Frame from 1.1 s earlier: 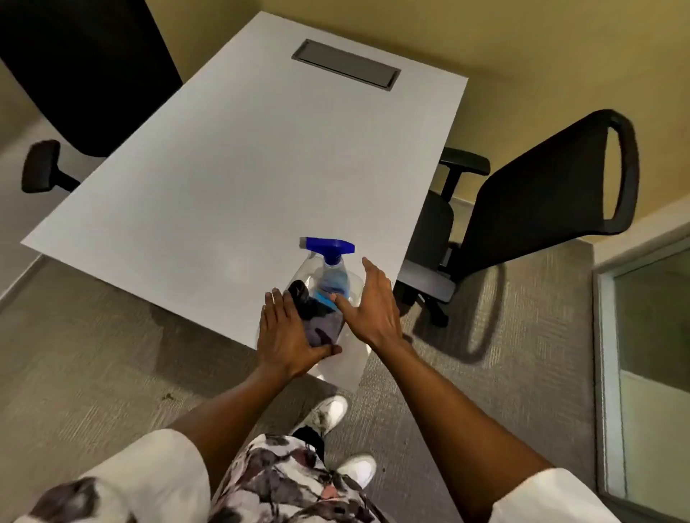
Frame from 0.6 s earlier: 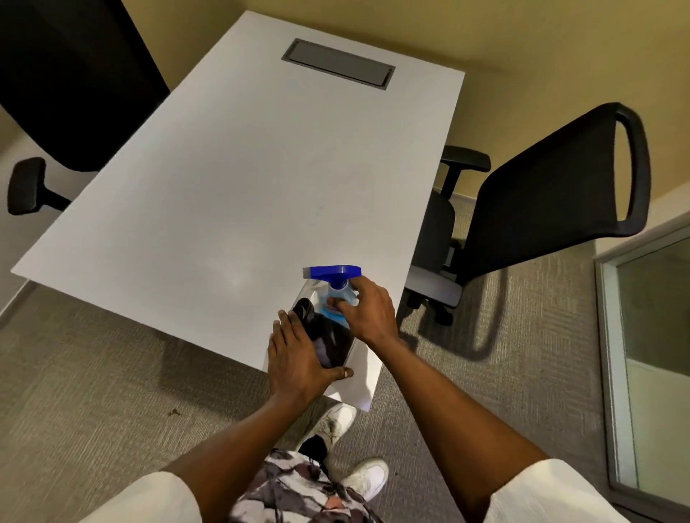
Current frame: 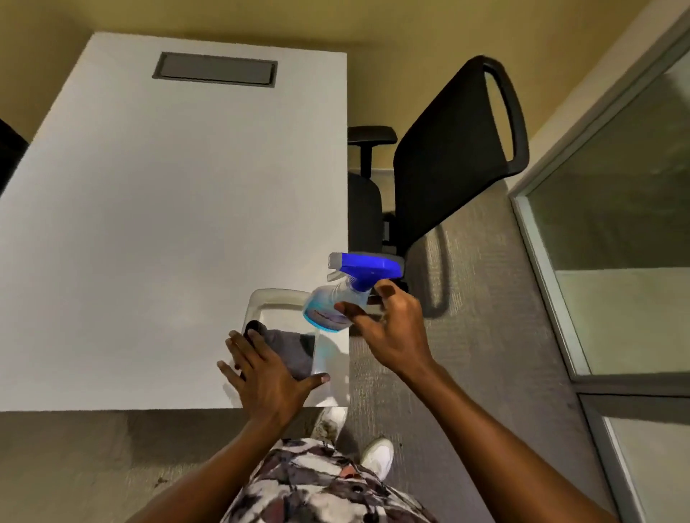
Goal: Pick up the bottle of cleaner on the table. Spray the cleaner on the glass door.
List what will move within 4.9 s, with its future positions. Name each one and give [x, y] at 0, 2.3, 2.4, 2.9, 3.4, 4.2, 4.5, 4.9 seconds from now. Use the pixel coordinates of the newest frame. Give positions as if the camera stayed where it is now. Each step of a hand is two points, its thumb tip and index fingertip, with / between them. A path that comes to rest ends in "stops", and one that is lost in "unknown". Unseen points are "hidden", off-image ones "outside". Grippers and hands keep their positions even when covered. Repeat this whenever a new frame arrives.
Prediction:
left hand: [332, 365]/[245, 328] outside outside unknown

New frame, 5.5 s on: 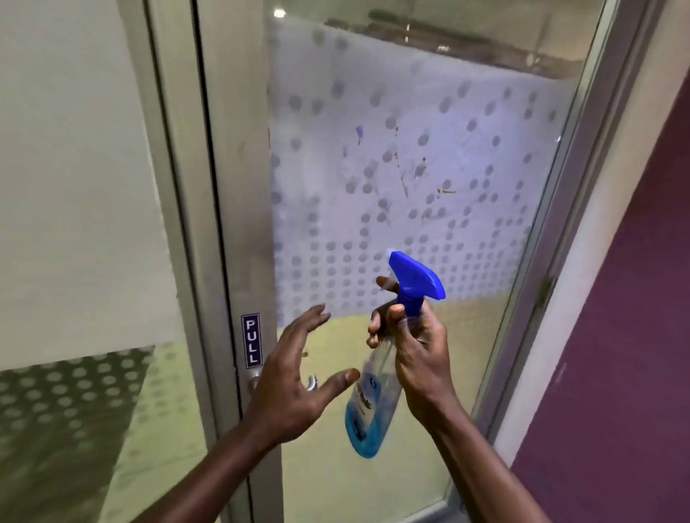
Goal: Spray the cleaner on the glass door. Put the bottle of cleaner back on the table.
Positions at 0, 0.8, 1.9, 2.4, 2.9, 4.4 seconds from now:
clear spray bottle with blue trigger head: [385, 367] [270, 519] hidden hidden hidden hidden
left hand: [358, 372]/[331, 310] outside/[242, 516] unknown
right hand: [394, 301]/[381, 282] [252, 470]/[251, 452] unknown

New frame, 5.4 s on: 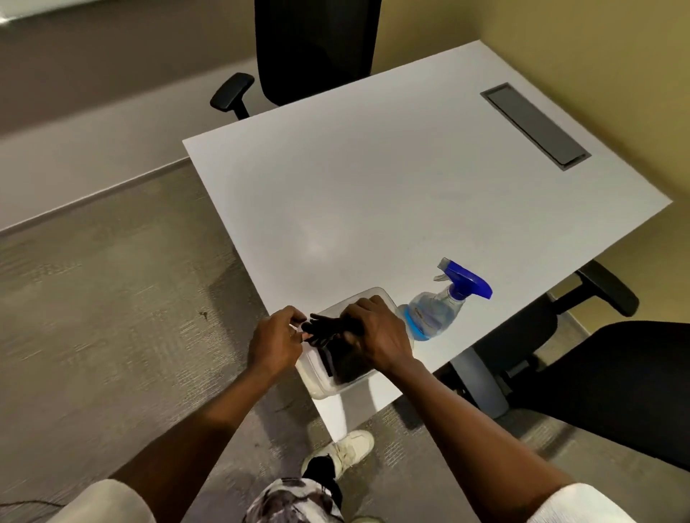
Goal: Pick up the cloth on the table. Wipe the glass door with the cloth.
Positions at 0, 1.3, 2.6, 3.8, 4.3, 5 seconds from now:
dark gray and yellow cloth: [339, 345] [450, 355] hidden hidden hidden hidden
left hand: [301, 335]/[301, 324] [413, 300]/[427, 311] unknown
right hand: [342, 325]/[343, 315] [484, 351]/[500, 334] unknown

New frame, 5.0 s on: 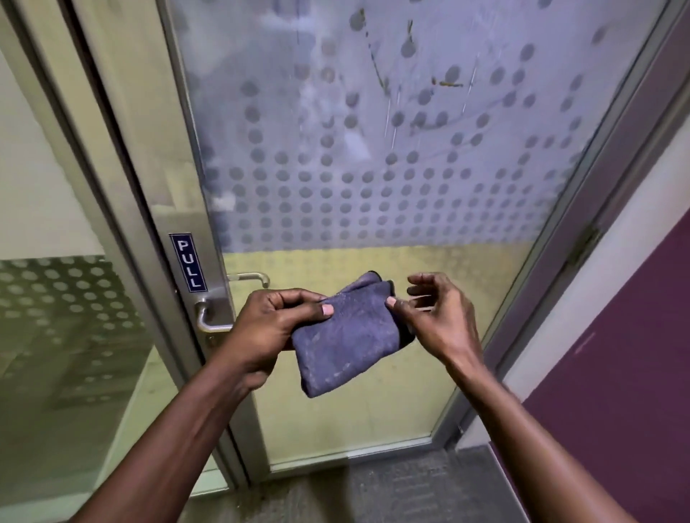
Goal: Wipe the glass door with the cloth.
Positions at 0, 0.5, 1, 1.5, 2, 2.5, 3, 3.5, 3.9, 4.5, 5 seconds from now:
dark gray and yellow cloth: [348, 334] [387, 313] [408, 277] [408, 229] [506, 91] [498, 154] [548, 70] [535, 152] [593, 17] [587, 24] [538, 96]
left hand: [327, 313]/[331, 312] [371, 285]/[371, 292] [436, 291]/[388, 237] [405, 226]/[362, 174] [506, 133]/[505, 56] [504, 166]/[533, 114] [579, 66]/[586, 8] [549, 165]/[591, 122] [628, 31]/outside [618, 42]/outside [557, 108]/[596, 56]
right hand: [392, 301]/[409, 284] [416, 322]/[413, 305] [402, 245]/[405, 238] [419, 203]/[413, 180] [560, 161]/[581, 135] [570, 188]/[611, 151] [567, 187]/[607, 153] [570, 186]/[607, 152] [575, 184]/[608, 152] [574, 186]/[609, 152] [558, 173]/[600, 135]

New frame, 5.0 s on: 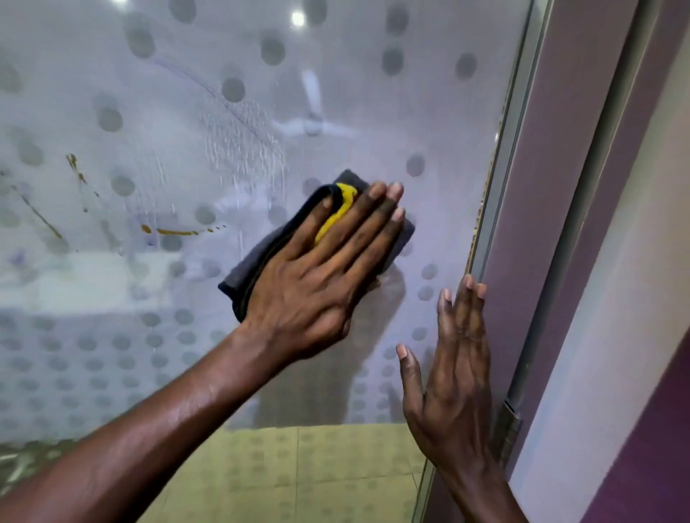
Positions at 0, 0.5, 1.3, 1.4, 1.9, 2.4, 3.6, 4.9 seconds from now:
dark gray and yellow cloth: [318, 246] [272, 323] [219, 363] [204, 328] [236, 356] [219, 178] [197, 136] [154, 300]
left hand: [361, 259]/[386, 195] [313, 335]/[324, 280] [245, 377]/[268, 329] [246, 339]/[255, 287] [267, 370]/[275, 313] [272, 181]/[258, 102] [257, 141]/[246, 43] [195, 309]/[187, 245]
right hand: [410, 341]/[456, 292] [383, 325]/[432, 277] [340, 330]/[369, 280] [340, 331]/[369, 282] [349, 331]/[368, 281] [353, 331]/[367, 278] [319, 325]/[339, 275] [277, 339]/[285, 286]

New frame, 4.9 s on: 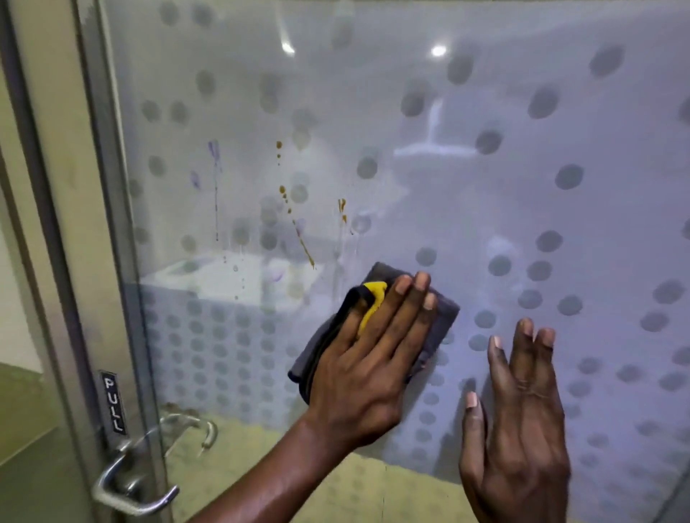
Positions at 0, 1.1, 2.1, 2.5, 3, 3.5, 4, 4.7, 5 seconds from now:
dark gray and yellow cloth: [374, 332] [290, 245] [224, 359] [185, 194] [186, 164] [259, 280] [290, 234] [302, 207] [312, 336]
left hand: [400, 345]/[418, 288] [329, 248]/[311, 184] [263, 358]/[242, 304] [218, 182]/[177, 127] [209, 130]/[167, 77] [308, 293]/[299, 228] [346, 249]/[337, 176] [358, 208]/[337, 133] [363, 344]/[353, 279]
right hand: [479, 394]/[500, 342] [416, 376]/[455, 329] [369, 383]/[393, 335] [365, 383]/[389, 333] [371, 386]/[389, 334] [362, 367]/[385, 330] [367, 367]/[383, 331] [389, 384]/[384, 337] [442, 378]/[451, 349]

